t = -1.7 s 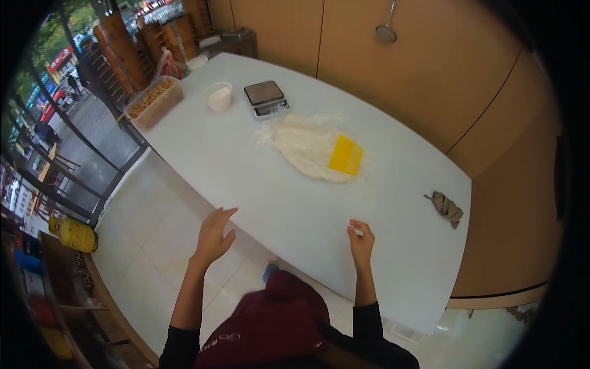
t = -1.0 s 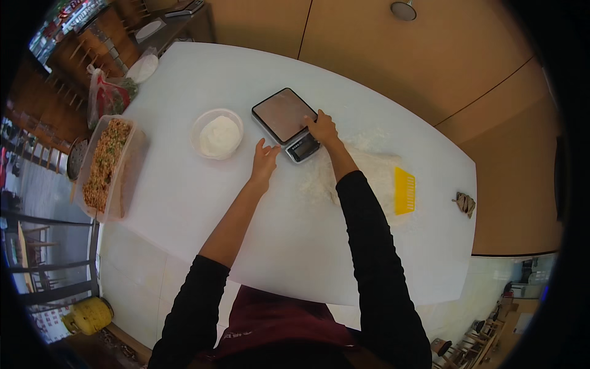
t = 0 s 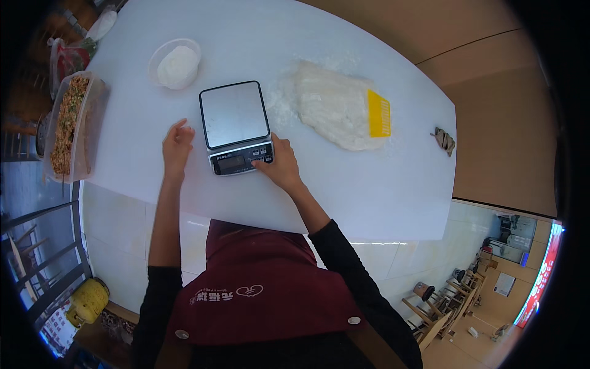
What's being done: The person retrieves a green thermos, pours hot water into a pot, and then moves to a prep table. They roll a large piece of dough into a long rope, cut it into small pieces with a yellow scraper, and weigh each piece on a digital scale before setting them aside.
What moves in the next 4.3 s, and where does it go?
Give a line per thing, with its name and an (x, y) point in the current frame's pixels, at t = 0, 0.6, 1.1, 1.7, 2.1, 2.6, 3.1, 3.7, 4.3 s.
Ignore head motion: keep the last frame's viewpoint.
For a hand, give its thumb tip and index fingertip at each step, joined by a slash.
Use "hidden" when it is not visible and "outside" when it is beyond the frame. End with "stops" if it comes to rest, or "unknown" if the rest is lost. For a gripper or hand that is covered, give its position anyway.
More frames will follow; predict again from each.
clear plastic flour bowl: (175, 64) (175, 63) (161, 79) (302, 201) (298, 190) (231, 188) (179, 164) (214, 34) (239, 35)
left hand: (190, 129)/(184, 120) (171, 76)/(171, 78) (152, 107)/(140, 91) (276, 210)/(277, 178) (271, 201)/(272, 170) (194, 201)/(196, 169) (153, 187)/(145, 159) (195, 53)/(187, 43) (221, 39)/(222, 40)
right hand: (255, 164)/(269, 134) (253, 163)/(271, 133) (252, 162)/(269, 132) (292, 202)/(291, 190) (283, 203)/(281, 194) (334, 166)/(332, 160) (395, 187)/(393, 186) (372, 184)/(373, 175) (368, 117)/(377, 118)

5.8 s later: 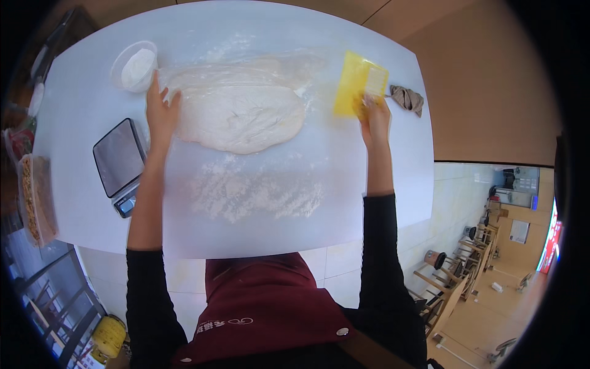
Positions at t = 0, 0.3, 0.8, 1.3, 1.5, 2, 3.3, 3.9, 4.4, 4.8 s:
yellow dough scraper: (361, 86) (340, 165) (286, 125) (281, 125) (279, 125) (299, 157) (239, 125) (255, 131) (200, 124) (199, 119)
long dough rope: hidden hidden hidden hidden hidden hidden (257, 146) (245, 165) (246, 156) (247, 149)
left hand: (180, 94)/(163, 76) (274, 161)/(268, 130) (287, 169)/(280, 140) (291, 170)/(284, 141) (292, 170)/(286, 142) (278, 167)/(275, 156) (208, 225)/(201, 212) (242, 185)/(242, 167) (245, 188)/(245, 169) (250, 190)/(247, 168)
right hand: (365, 98)/(363, 93) (350, 171)/(349, 163) (310, 128)/(295, 120) (307, 125)/(292, 124) (304, 126)/(290, 124) (302, 152)/(297, 147) (268, 126)/(256, 122) (274, 138)/(266, 129) (230, 121)/(218, 118) (222, 110)/(211, 112)

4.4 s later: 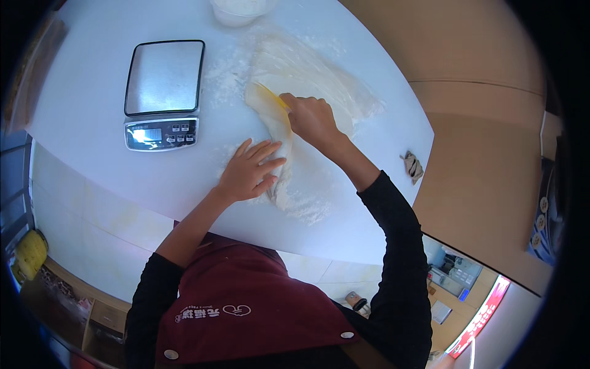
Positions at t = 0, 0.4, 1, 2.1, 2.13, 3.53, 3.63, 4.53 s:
yellow dough scraper: (276, 100) (272, 93) (217, 159) (351, 197) (351, 197) (351, 195) (349, 192) (366, 214)
long dough rope: (281, 148) (286, 142) (258, 178) (261, 174) (263, 172) (271, 193) (267, 190) (288, 177)
left hand: (272, 178)/(282, 161) (278, 183)/(285, 162) (302, 210)/(301, 188) (219, 169)/(227, 155) (223, 168)/(229, 154) (238, 202)/(243, 176) (260, 193)/(269, 169) (269, 175)/(288, 161)
right hand: (294, 112)/(284, 101) (290, 96)/(276, 89) (251, 151)/(229, 140) (304, 193)/(303, 175) (312, 191)/(308, 177) (335, 202)/(357, 196) (328, 188)/(345, 178) (333, 189)/(344, 172)

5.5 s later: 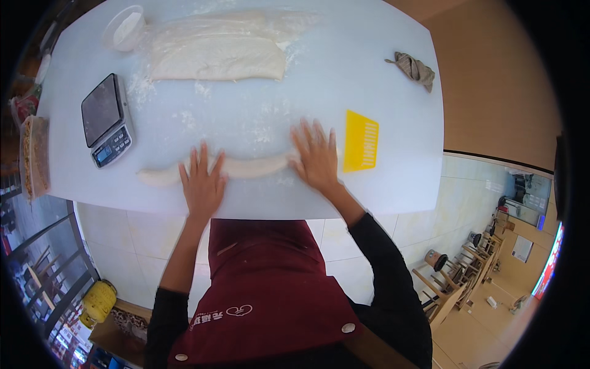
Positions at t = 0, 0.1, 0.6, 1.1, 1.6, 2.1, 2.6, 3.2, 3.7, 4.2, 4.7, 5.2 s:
yellow dough scraper: (360, 142) (360, 142) (360, 142) (360, 142) (360, 142) (360, 142) (360, 142) (360, 142) (360, 142) (359, 134) (408, 165) (408, 165)
long dough rope: (247, 168) (250, 132) (240, 172) (241, 176) (245, 177) (254, 131) (258, 146) (270, 107) (265, 117) (268, 134) (284, 128) (289, 145)
left hand: (221, 176)/(220, 153) (213, 124)/(205, 102) (236, 182)/(233, 160) (219, 192)/(219, 171) (215, 198)/(213, 176) (198, 178)/(194, 156) (157, 151)/(161, 133) (172, 91)/(168, 73) (169, 103)/(162, 86) (207, 141)/(194, 116) (284, 98)/(280, 75) (302, 135)/(304, 109)
right hand: (290, 159)/(292, 129) (289, 101)/(301, 73) (240, 204)/(234, 177) (265, 197)/(256, 170) (293, 198)/(287, 170) (322, 170)/(320, 148) (355, 132)/(353, 120) (180, 116)/(181, 93) (183, 111)/(187, 83) (348, 147)/(368, 130) (339, 92)/(353, 73) (330, 129)/(339, 102)

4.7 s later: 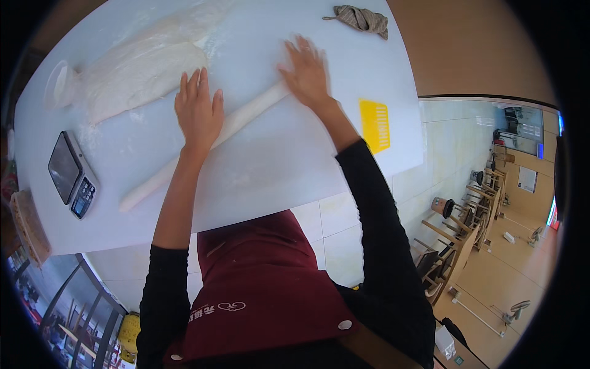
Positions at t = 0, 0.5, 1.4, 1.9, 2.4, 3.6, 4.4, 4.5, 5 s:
yellow dough scraper: (375, 125) (375, 125) (375, 125) (375, 125) (375, 125) (209, 206) (139, 201) (138, 200) (134, 197)
long dough rope: (230, 125) (241, 140) (254, 119) (255, 163) (251, 153) (218, 158) stops
left hand: (218, 95)/(207, 74) (250, 125)/(244, 99) (232, 120)/(233, 96) (279, 183)/(280, 152) (267, 185)/(263, 154) (155, 202)/(118, 180) (164, 187)/(152, 174) stops
right hand: (278, 68)/(288, 42) (279, 109)/(282, 78) (342, 79)/(340, 60) (334, 136)/(329, 113) (355, 110)/(363, 90) (234, 207)/(236, 201) (167, 195)/(165, 183) stops

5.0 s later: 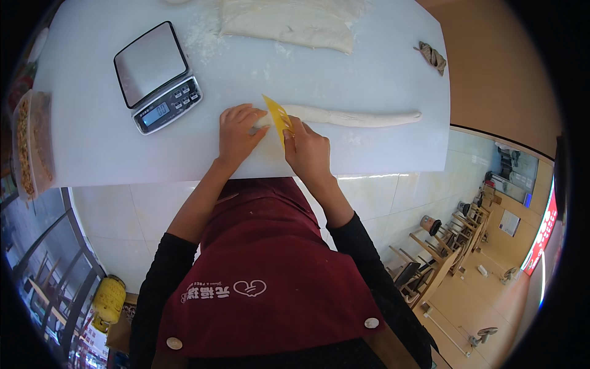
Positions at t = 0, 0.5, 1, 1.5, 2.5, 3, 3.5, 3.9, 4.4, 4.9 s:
yellow dough scraper: (278, 119) (269, 116) (368, 141) (381, 161) (380, 156) (299, 121) (289, 117) (365, 132) (387, 170) (386, 169)
long dough rope: (336, 117) (345, 118) stops
small dough piece: hidden (257, 120) (148, 73) (147, 73) (229, 55) stops
small dough piece: hidden hidden hidden hidden hidden hidden (274, 113) (157, 72) stops
left hand: (266, 127)/(262, 113) (260, 125)/(258, 111) (137, 74)/(125, 62) (129, 87)/(119, 74) (223, 73)/(232, 47) (277, 122)/(277, 100) (276, 119)/(277, 105) (168, 72)/(152, 58) (122, 86)/(111, 75) (153, 78)/(140, 65)
right hand: (286, 132)/(288, 120) (278, 118)/(278, 109) (372, 142)/(372, 134) (383, 158)/(385, 153) (379, 158)/(382, 153) (297, 131)/(299, 117) (292, 121)/(293, 115) (365, 129)/(362, 122) (389, 168)/(391, 163) (388, 168)/(390, 163)

